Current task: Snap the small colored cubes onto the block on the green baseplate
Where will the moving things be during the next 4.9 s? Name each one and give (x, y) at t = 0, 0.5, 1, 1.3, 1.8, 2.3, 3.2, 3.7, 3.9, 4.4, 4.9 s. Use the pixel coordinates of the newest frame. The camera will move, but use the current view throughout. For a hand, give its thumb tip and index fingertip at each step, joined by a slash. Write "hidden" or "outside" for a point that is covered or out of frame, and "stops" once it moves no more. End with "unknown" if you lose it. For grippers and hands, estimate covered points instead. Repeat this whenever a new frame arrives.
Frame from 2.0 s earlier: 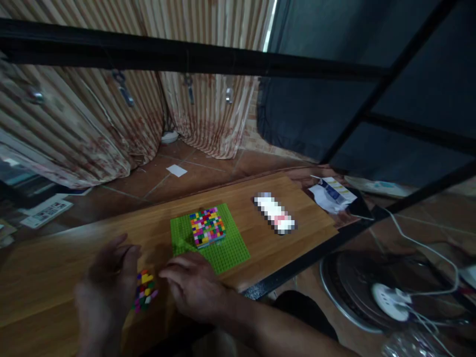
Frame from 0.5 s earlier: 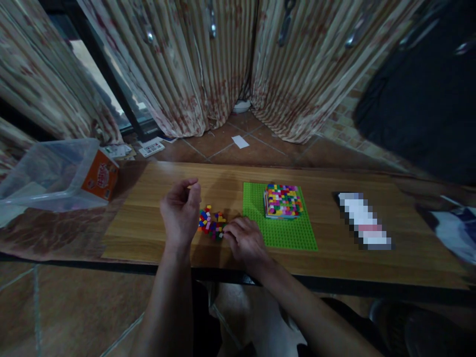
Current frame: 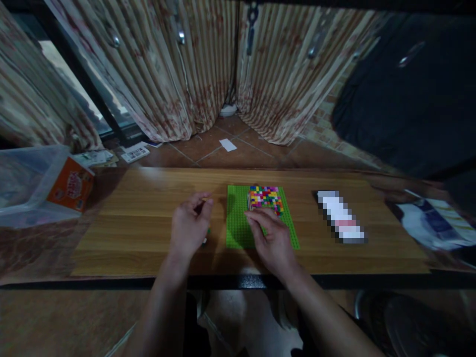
small pink cube: (246, 213) (259, 210) (254, 208) (255, 211) (257, 209) hidden hidden hidden hidden hidden hidden
small dark green cube: hidden hidden hidden hidden hidden hidden hidden (209, 228) (218, 228) (264, 208) (259, 210)
left hand: (212, 201)/(213, 197) (248, 216)/(251, 210) (250, 218)/(255, 212) (250, 218)/(255, 212) (250, 220)/(260, 212) (250, 220)/(260, 213) (201, 193)/(200, 187) (199, 194)/(198, 189) (207, 197)/(207, 192) (242, 213)/(246, 207) (251, 215)/(253, 204)
right hand: (252, 220)/(241, 217) (263, 213)/(259, 214) (259, 212)/(253, 211) (262, 212)/(255, 211) (262, 212)/(258, 210) (263, 213)/(258, 214) (217, 232)/(210, 232) (209, 232)/(206, 233) (220, 231)/(214, 232) (269, 214)/(260, 209) (265, 212)/(258, 211)

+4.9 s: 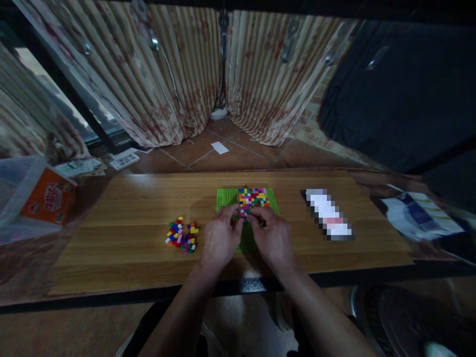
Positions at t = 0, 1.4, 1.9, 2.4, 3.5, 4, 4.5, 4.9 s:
small yellow cube: hidden hidden hidden (196, 228) (247, 218) (257, 212) (252, 211) (252, 212)
left hand: (240, 219)/(241, 207) (239, 222)/(249, 212) (184, 200)/(181, 196) (185, 205)/(183, 200) (250, 217)/(246, 211) (239, 209)/(234, 208) (238, 215)/(240, 213) (237, 216)/(239, 214)
right hand: (253, 215)/(247, 214) (254, 216)/(248, 212) (204, 234)/(198, 233) (200, 230)/(196, 233) (249, 218)/(247, 217) (260, 216)/(254, 213) (255, 214)/(248, 215) (256, 216)/(250, 214)

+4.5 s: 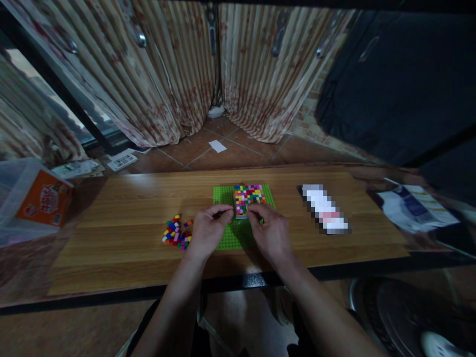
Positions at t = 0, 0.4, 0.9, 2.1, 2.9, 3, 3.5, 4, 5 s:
left hand: (234, 212)/(236, 210) (233, 213)/(235, 211) (233, 214)/(235, 212) (244, 219)/(241, 213) (233, 212)/(234, 211) (232, 212)/(234, 211) (231, 213)/(234, 213) (191, 209)/(194, 209) (239, 223)/(246, 202)
right hand: (251, 211)/(244, 212) (251, 213)/(245, 211) (252, 212)/(243, 215) (243, 217)/(237, 214) (255, 210)/(248, 210) (255, 211)/(247, 210) (254, 210)/(245, 212) (258, 207)/(251, 205) (254, 207)/(249, 207)

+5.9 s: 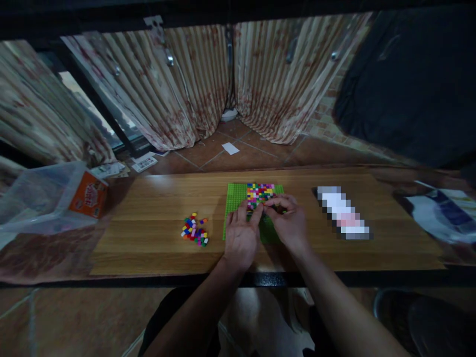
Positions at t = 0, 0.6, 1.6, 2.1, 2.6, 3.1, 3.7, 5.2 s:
small orange cube: hidden hidden (253, 209) (270, 201) (266, 205) (267, 205) (266, 205) hidden
left hand: (253, 224)/(261, 206) (200, 221)/(206, 218) (252, 214)/(254, 207) (250, 211)/(250, 205) (244, 211)/(247, 206) (244, 213)/(248, 206) (250, 212)/(250, 205) (244, 210)/(244, 203)
right hand: (266, 205)/(264, 205) (270, 208)/(267, 208) (258, 213)/(251, 211) (275, 206)/(267, 204) (272, 207)/(263, 208) (270, 205)/(264, 207) (271, 206)/(264, 207) (272, 206)/(270, 205)

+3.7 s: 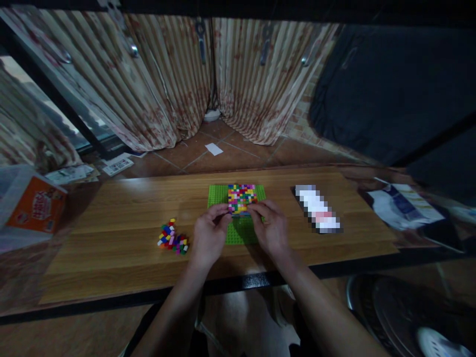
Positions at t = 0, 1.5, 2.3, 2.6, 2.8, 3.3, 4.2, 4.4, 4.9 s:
small yellow cube: hidden hidden hidden hidden hidden (192, 212) (241, 219) (251, 212) (256, 207)
left hand: (231, 216)/(231, 208) (225, 214)/(226, 206) (230, 219)/(233, 208) (188, 213)/(192, 207) (173, 222)/(175, 221) (192, 213)/(195, 212) (245, 221)/(240, 219) (241, 218)/(236, 217) (234, 212)/(229, 213)
right hand: (252, 208)/(245, 209) (253, 208)/(251, 207) (249, 208)/(255, 208) (254, 207)/(257, 207) (258, 206)/(260, 205) (256, 205)/(256, 206) (242, 222)/(238, 224) (254, 213)/(250, 213) (258, 209)/(252, 210)

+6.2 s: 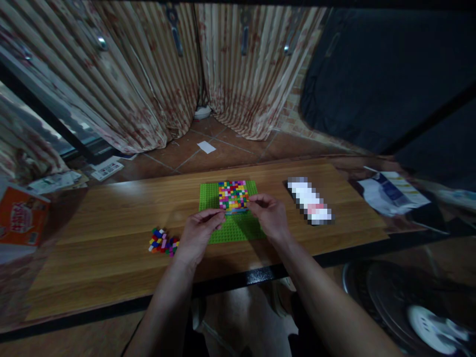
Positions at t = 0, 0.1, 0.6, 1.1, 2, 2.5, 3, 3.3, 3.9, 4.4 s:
small red cube: hidden hidden hidden (234, 217) (236, 225) (252, 209) (249, 204) (247, 204) hidden hidden
left hand: (228, 215)/(226, 212) (229, 215)/(227, 213) (235, 218)/(232, 213) (238, 219)/(234, 211) (239, 224)/(235, 214) (235, 214)/(235, 214) (222, 204)/(217, 197) (226, 206)/(223, 198) stops
right hand: (246, 201)/(248, 201) (246, 201)/(248, 201) (248, 203)/(245, 205) (236, 216)/(231, 221) (238, 227)/(231, 224) (251, 212)/(251, 212) (252, 206)/(246, 206) (250, 205)/(243, 204) (247, 203)/(247, 199) (248, 204)/(248, 200)

